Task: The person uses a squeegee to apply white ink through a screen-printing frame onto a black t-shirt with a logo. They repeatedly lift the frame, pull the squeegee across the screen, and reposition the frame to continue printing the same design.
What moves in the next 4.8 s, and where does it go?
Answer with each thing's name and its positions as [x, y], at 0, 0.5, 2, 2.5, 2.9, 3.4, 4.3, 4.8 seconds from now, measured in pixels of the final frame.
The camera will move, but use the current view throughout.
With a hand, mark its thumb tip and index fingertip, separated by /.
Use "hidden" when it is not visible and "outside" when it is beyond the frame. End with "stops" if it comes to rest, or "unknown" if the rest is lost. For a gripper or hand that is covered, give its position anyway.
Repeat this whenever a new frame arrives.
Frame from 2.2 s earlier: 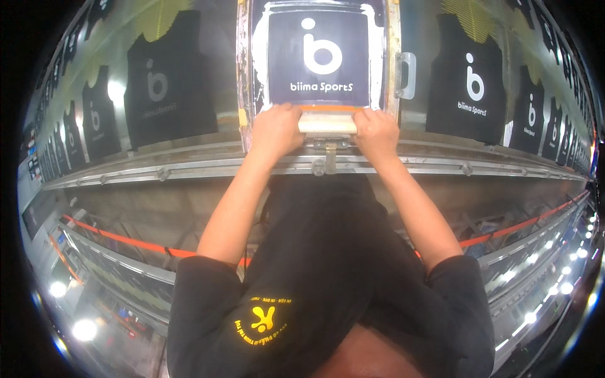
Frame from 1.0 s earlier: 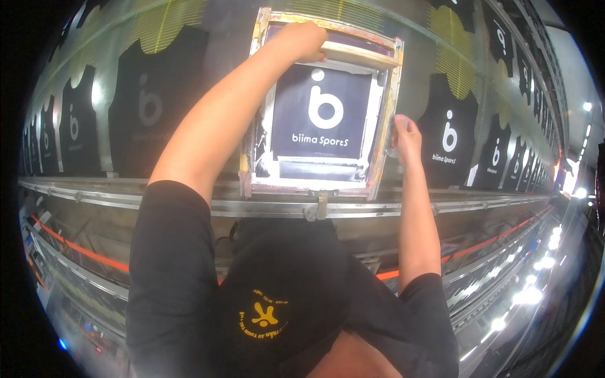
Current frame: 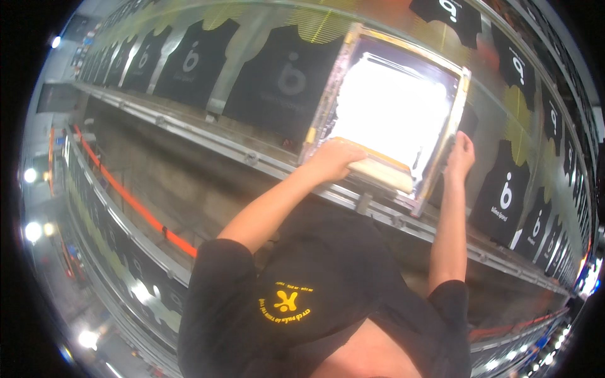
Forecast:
wooden squeegee with orange blade: [369, 167] [265, 130] [307, 44] [306, 53] [273, 120] [292, 68] [266, 132] [270, 125]
screen-printing frame with logo stencil: [388, 115] [294, 83] [292, 94] [288, 86] stops
left hand: [344, 166]/[362, 154] [244, 132]/[259, 121] [289, 39]/[292, 33] [287, 57]/[286, 49] [251, 119]/[259, 109] [274, 72]/[273, 67] [244, 131]/[252, 118] [251, 122]/[254, 114]
right hand: [458, 132]/[456, 132] [362, 95]/[366, 97] [358, 99]/[369, 103] [320, 60]/[335, 57] [296, 129]/[295, 128] [307, 76]/[319, 76] [289, 142]/[287, 139] [294, 139]/[294, 129]

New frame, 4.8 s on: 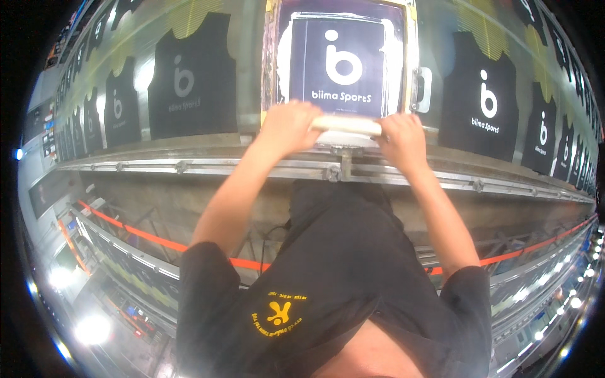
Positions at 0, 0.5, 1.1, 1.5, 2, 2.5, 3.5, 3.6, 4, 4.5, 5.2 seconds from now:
wooden squeegee with orange blade: [345, 127] [350, 13] [341, 129] [347, 105] [324, 78] [314, 74] [342, 96] [335, 91] [328, 106] [345, 76] [345, 31]
left hand: [319, 129]/[317, 118] [330, 24]/[317, 15] [320, 132]/[317, 121] [328, 117]/[309, 106] [308, 99]/[293, 100] [300, 95]/[292, 98] [319, 107]/[298, 96] [316, 104]/[294, 95] [318, 115]/[297, 103] [323, 81]/[310, 67] [331, 42]/[332, 29]
right hand: [378, 136]/[379, 126] [369, 27]/[385, 23] [372, 132]/[377, 132] [376, 113]/[391, 102] [429, 106]/[434, 98] [432, 113]/[436, 108] [373, 106]/[398, 82] [365, 98]/[391, 76] [346, 116]/[363, 106] [413, 64]/[411, 70] [430, 60]/[431, 65]

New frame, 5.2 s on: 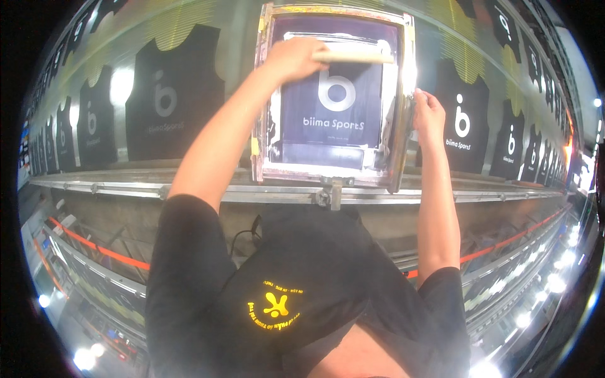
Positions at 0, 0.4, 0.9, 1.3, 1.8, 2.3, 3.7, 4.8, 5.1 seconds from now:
wooden squeegee with orange blade: [338, 59] [324, 160] [204, 162] [168, 168] [141, 128] [119, 109] [171, 52] [166, 148] [157, 111]
screen-printing frame with logo stencil: [334, 96] [331, 99] [202, 100] [164, 102] [163, 102] [160, 106] [166, 101] [155, 106] [155, 106]
left hand: [325, 69]/[325, 55] [309, 172]/[321, 155] [193, 173]/[202, 155] [161, 180]/[163, 162] [133, 149]/[132, 140] [122, 121]/[120, 125] [161, 59]/[162, 54] [151, 156]/[149, 144] [145, 121]/[143, 116]
right hand: [416, 90]/[415, 93] [418, 79]/[419, 78] [288, 76]/[294, 75] [230, 77]/[243, 73] [226, 79]/[241, 72] [222, 83]/[237, 76] [232, 88]/[250, 79] [189, 152]/[186, 146] [171, 115]/[176, 111]

